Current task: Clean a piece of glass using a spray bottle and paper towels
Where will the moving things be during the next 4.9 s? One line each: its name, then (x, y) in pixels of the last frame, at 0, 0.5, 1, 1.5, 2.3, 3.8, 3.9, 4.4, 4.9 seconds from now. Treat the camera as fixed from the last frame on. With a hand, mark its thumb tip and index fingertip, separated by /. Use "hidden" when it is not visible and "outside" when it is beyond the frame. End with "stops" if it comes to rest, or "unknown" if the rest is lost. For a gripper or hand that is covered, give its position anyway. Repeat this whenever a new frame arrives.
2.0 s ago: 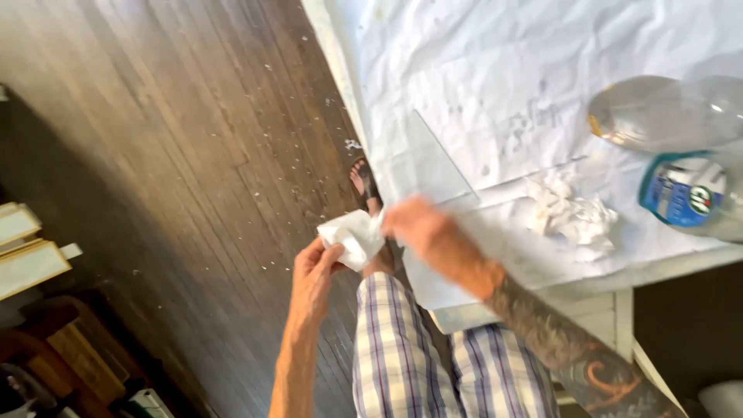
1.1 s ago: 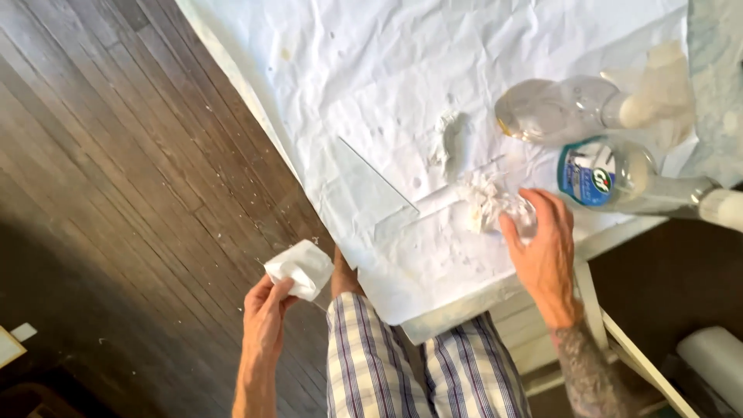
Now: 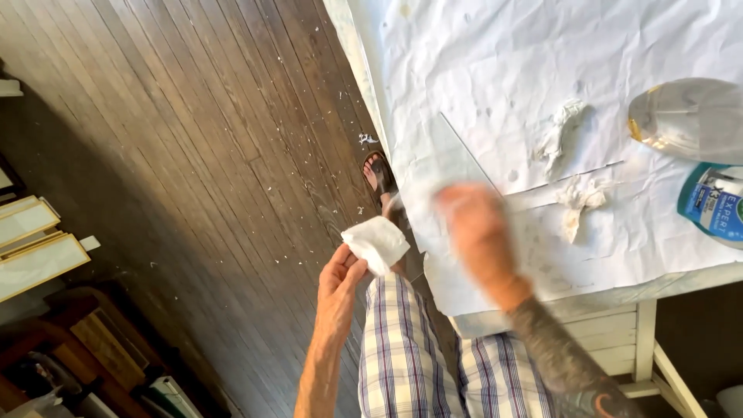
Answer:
clear glass pane: (418, 200) (417, 205) (416, 209) (418, 201) (418, 203) (409, 205) (409, 204) (405, 202) (400, 202)
crumpled white paper towel: (423, 200) (358, 239) (359, 188) (407, 126) (439, 116) (391, 286) (439, 288) (445, 195) (447, 188)
left hand: (369, 263)/(367, 232) (367, 262)/(372, 244) (368, 267)/(372, 250) (373, 268)/(371, 252) (370, 266)/(374, 250) (369, 267)/(366, 251) (363, 262)/(365, 254) (366, 260)/(364, 243) (365, 259)/(361, 245)
right hand: (453, 204)/(446, 200) (384, 266)/(372, 248) (374, 229)/(376, 219) (399, 159)/(396, 161) (437, 149)/(433, 153) (399, 290)/(382, 276) (444, 310)/(434, 307) (431, 186)/(446, 185) (440, 189)/(442, 175)

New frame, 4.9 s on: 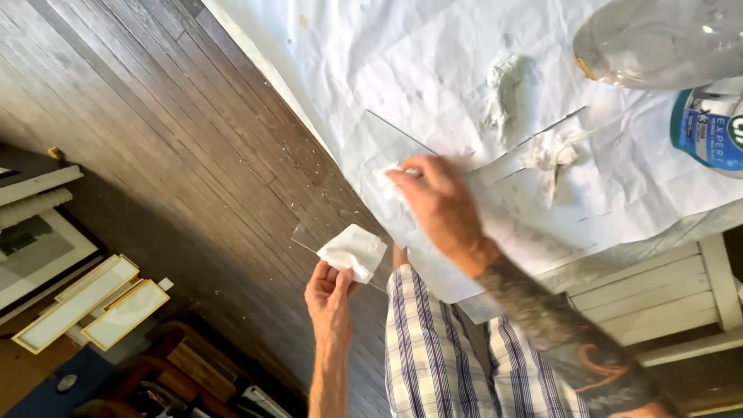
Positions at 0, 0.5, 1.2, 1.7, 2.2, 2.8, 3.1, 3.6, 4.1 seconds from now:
clear glass pane: (374, 202) (375, 202) (382, 201) (378, 204) (380, 204) (378, 211) (335, 240) outside hidden
folded white paper towel: (353, 252) (350, 249) (352, 251) (351, 254) (351, 256) (353, 264) (319, 310) outside outside
crumpled white paper towel: (396, 183) (378, 229) (370, 222) (405, 169) (387, 238) (403, 221) (465, 222) hidden hidden
left hand: (349, 266)/(345, 252) (347, 261)/(343, 247) (348, 263)/(342, 247) (346, 266)/(351, 261) (345, 269)/(343, 252) (353, 276)/(361, 270) (318, 326)/(328, 323) outside outside
right hand: (398, 183)/(394, 170) (388, 234)/(369, 226) (377, 215)/(374, 215) (404, 167)/(411, 160) (375, 261)/(374, 252) (408, 221)/(403, 215) (476, 227)/(480, 206) unknown

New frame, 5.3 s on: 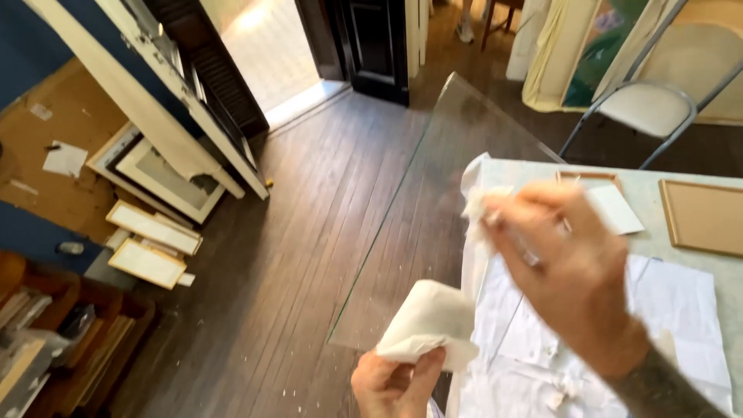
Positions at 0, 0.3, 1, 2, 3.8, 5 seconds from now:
clear glass pane: (459, 232) (460, 227) (471, 222) (505, 233) (541, 236) (554, 255)
folded white paper towel: (430, 324) (431, 315) (429, 310) (437, 312) (450, 323) (461, 330)
crumpled white paper towel: (484, 209) (479, 209) (475, 229) (528, 244) (694, 332) hidden
left hand: (440, 352)/(432, 362) (440, 338)/(439, 351) (437, 333)/(430, 353) (436, 332)/(427, 358) (442, 342)/(447, 329) (452, 345)/(460, 349)
right hand: (486, 215)/(495, 203) (480, 222)/(494, 217) (493, 247)/(488, 230) (538, 264)/(522, 226) (713, 319)/(715, 312) (630, 310)/(605, 302)

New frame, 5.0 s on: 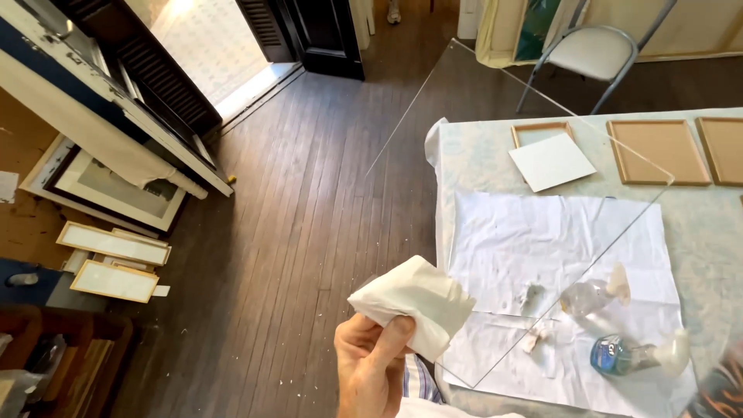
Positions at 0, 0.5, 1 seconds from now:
clear glass pane: (493, 215) (501, 216) (464, 306)
folded white paper towel: (413, 304) (418, 307) (420, 337)
crumpled white paper towel: hidden (600, 201) (515, 330)
left hand: (406, 321)/(414, 322) (413, 327)/(416, 325) (421, 345)/(422, 340)
right hand: (574, 255)/(552, 252) (689, 186)/(641, 173) (514, 334)/(510, 326)

